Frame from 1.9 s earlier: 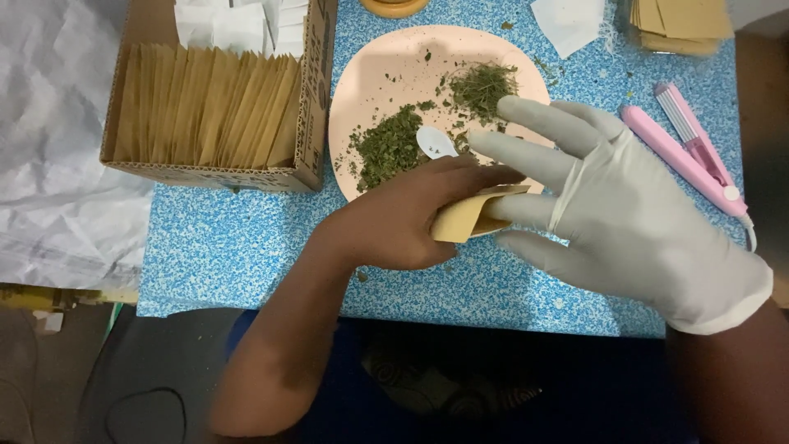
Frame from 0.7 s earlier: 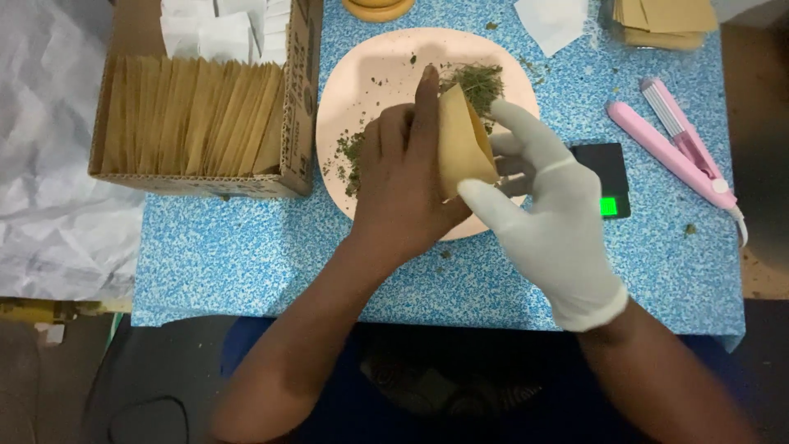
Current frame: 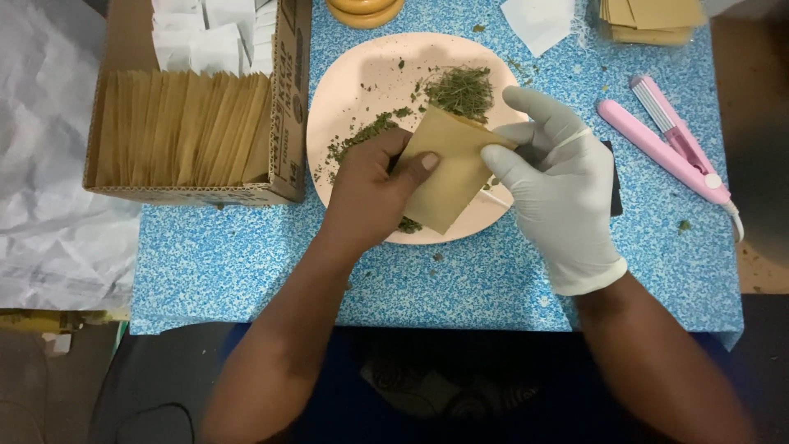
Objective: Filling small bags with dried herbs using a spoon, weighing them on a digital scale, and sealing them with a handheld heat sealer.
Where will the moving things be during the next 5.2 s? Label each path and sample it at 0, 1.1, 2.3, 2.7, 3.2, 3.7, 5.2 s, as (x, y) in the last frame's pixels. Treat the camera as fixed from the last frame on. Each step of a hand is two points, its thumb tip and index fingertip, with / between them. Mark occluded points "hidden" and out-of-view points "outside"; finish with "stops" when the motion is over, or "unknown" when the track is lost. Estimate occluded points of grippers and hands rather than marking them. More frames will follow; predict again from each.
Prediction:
brown paper pouch: (449, 166) (461, 179) (468, 212) (469, 212) (469, 204) (469, 159) (461, 163)
pink handheld heat sealer: (667, 147) (678, 126) (528, 188) (532, 187) (532, 183) (555, 169) (547, 175)
left hand: (431, 156)/(429, 161) (441, 164)/(439, 176) (454, 185)/(454, 194) (455, 185)/(457, 194) (450, 187)/(458, 180) (429, 165)/(429, 141) (425, 166)/(429, 148)
right hand: (492, 154)/(508, 96) (662, 159)/(660, 94) (515, 209)/(517, 163) (518, 207)/(516, 173) (516, 193)/(516, 174) (537, 180)/(546, 140) (535, 186)/(544, 144)

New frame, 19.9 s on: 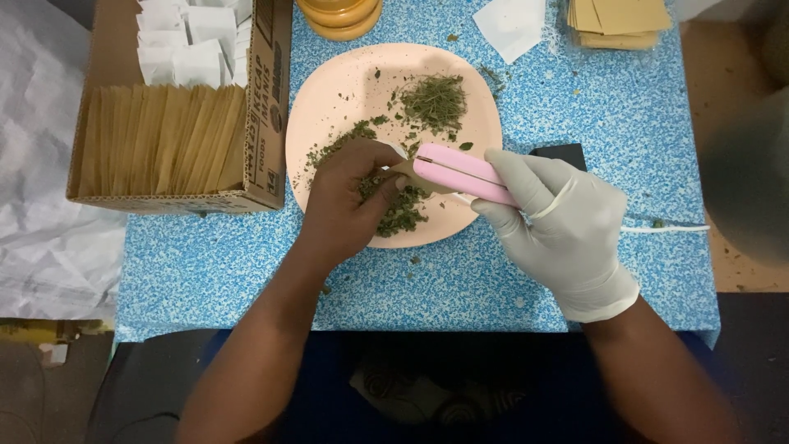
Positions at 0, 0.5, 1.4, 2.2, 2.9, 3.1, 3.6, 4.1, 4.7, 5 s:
brown paper pouch: (417, 178) (416, 181) (422, 191) (425, 197) (418, 166) (414, 165) (409, 156) (397, 200) (188, 120) outside
pink handheld heat sealer: (487, 180) (484, 182) (481, 186) (486, 188) (629, 126) (626, 126) (508, 122) stops
left hand: (403, 177)/(405, 164) (402, 178)/(406, 164) (410, 191)/(414, 172) (413, 197)/(418, 170) (407, 182)/(404, 153) (405, 182)/(396, 152) (416, 177)/(401, 147) (363, 175)/(374, 140) (131, 124)/(123, 91) outside
right hand: (479, 190)/(488, 154) (479, 191)/(486, 155) (476, 196)/(482, 159) (467, 205)/(482, 152) (611, 132)/(633, 134) (601, 133)/(637, 131) (450, 195)/(448, 147) (456, 211)/(439, 178) (440, 151)/(427, 116) (414, 154)/(401, 117)

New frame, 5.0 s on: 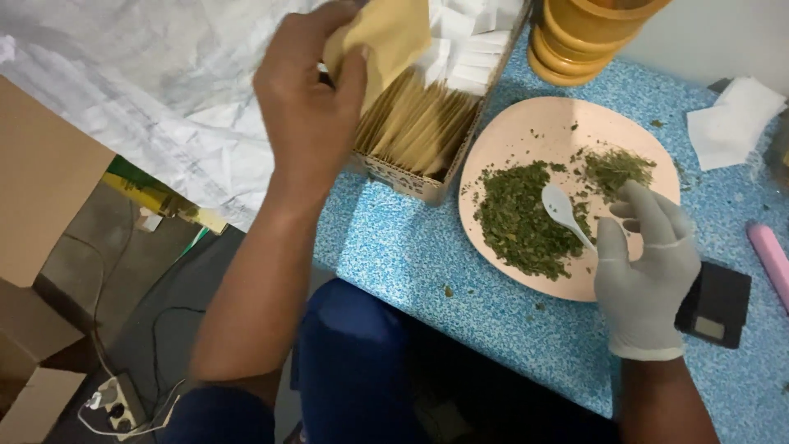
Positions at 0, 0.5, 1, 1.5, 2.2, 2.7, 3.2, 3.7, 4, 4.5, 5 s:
brown paper pouch: (382, 43) (393, 57) (399, 67) (401, 90) hidden hidden hidden hidden hidden hidden hidden
left hand: (355, 41)/(350, 10) (370, 65)/(373, 42) (374, 78)/(383, 54) (379, 112)/(384, 89) (465, 87)/(444, 52) (470, 102)/(452, 43) (455, 101)/(439, 44) (455, 105)/(448, 55) (453, 88)/(445, 81) (460, 101)/(447, 83) (461, 101)/(454, 79)
right hand: (614, 218)/(627, 184) (625, 222)/(634, 193) (627, 222)/(637, 194) (628, 225)/(639, 197) (629, 227)/(642, 201) stops

